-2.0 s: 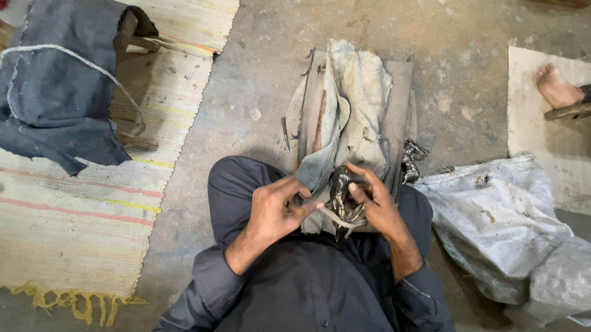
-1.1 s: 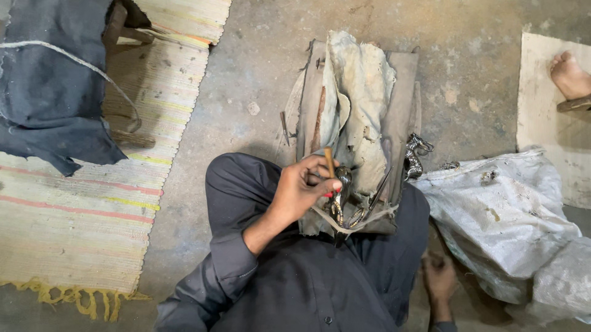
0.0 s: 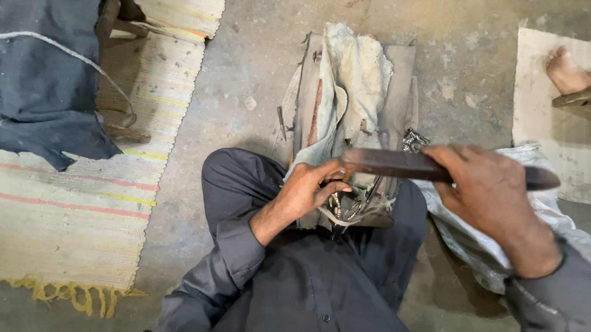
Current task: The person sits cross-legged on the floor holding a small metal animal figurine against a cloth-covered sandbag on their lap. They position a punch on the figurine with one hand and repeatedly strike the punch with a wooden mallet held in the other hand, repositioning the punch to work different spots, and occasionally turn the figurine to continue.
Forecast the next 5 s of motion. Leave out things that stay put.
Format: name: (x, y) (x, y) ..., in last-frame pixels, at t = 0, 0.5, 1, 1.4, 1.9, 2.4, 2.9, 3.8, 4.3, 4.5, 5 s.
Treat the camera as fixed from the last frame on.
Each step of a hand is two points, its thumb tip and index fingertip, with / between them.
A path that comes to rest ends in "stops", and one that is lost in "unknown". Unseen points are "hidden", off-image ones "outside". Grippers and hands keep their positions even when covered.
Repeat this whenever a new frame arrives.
small punch with tan wooden handle: (346, 178) (345, 170) (343, 173) (339, 174) (335, 176) (332, 177) (331, 179) (344, 173) stops
dark wooden bar mallet: (448, 169) (459, 155) (457, 150) (449, 144) (444, 141) (452, 134) (452, 140) (460, 156) (463, 157) (458, 155) (448, 151)
left hand: (349, 188)/(344, 171) (346, 186)/(347, 160) (344, 187)/(340, 166) (339, 185)/(336, 170) (338, 188)/(333, 174) (338, 187)/(331, 175) (335, 188)/(330, 178) (347, 186)/(345, 166) (345, 187)/(344, 165) (344, 187)/(344, 163) (339, 188)/(339, 166)
right hand: (439, 180)/(431, 156) (448, 168)/(447, 145) (446, 166)/(439, 144) (436, 161)/(428, 134) (434, 154)/(425, 135) (432, 138)/(414, 128) (429, 138)/(411, 127) (447, 165)/(438, 143) (456, 162)/(440, 147) (444, 169)/(437, 146) (439, 165)/(436, 144)

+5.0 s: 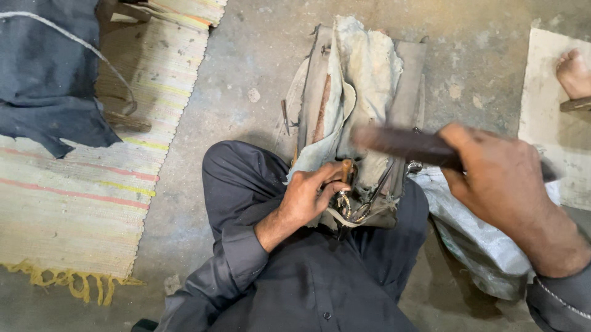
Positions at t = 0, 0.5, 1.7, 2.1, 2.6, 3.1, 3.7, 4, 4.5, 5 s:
small punch with tan wooden handle: (345, 172) (342, 166) (361, 181) (360, 162) (329, 146) (337, 147) (359, 171) (363, 178) (364, 177) (368, 180)
dark wooden bar mallet: (454, 154) (456, 170) (462, 196) (431, 198) (349, 199) (360, 190) (423, 192) (447, 183) (450, 190) (447, 207)
left hand: (340, 186)/(342, 164) (344, 181)/(344, 156) (357, 193)/(354, 177) (358, 179)/(363, 156) (332, 165)/(336, 145) (337, 169)/(343, 143) (354, 190)/(358, 166) (356, 194)/(367, 171) (357, 194)/(364, 172) (358, 196)/(369, 176)
right hand: (444, 167)/(442, 146) (441, 183)/(439, 160) (453, 206)/(454, 177) (402, 211)/(413, 194) (330, 210)/(352, 206) (346, 208)/(352, 196) (411, 202)/(427, 186) (446, 206)/(447, 174) (445, 208)/(452, 181) (442, 217)/(448, 193)

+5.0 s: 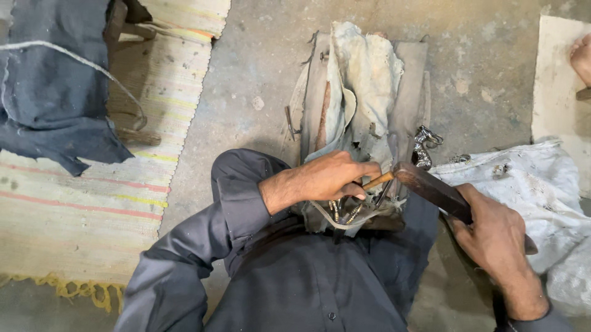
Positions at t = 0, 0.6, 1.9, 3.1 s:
small punch with tan wooden handle: (375, 183) (377, 185) (375, 180) (317, 143)
dark wooden bar mallet: (459, 206) (466, 199) (457, 197) (428, 223)
left hand: (366, 198)/(376, 178) (365, 201)/(376, 181) (368, 198)/(375, 174) (328, 160)/(328, 141)
right hand: (454, 217)/(459, 192) (446, 215)/(454, 196) (455, 205)/(467, 186) (412, 223)/(414, 213)

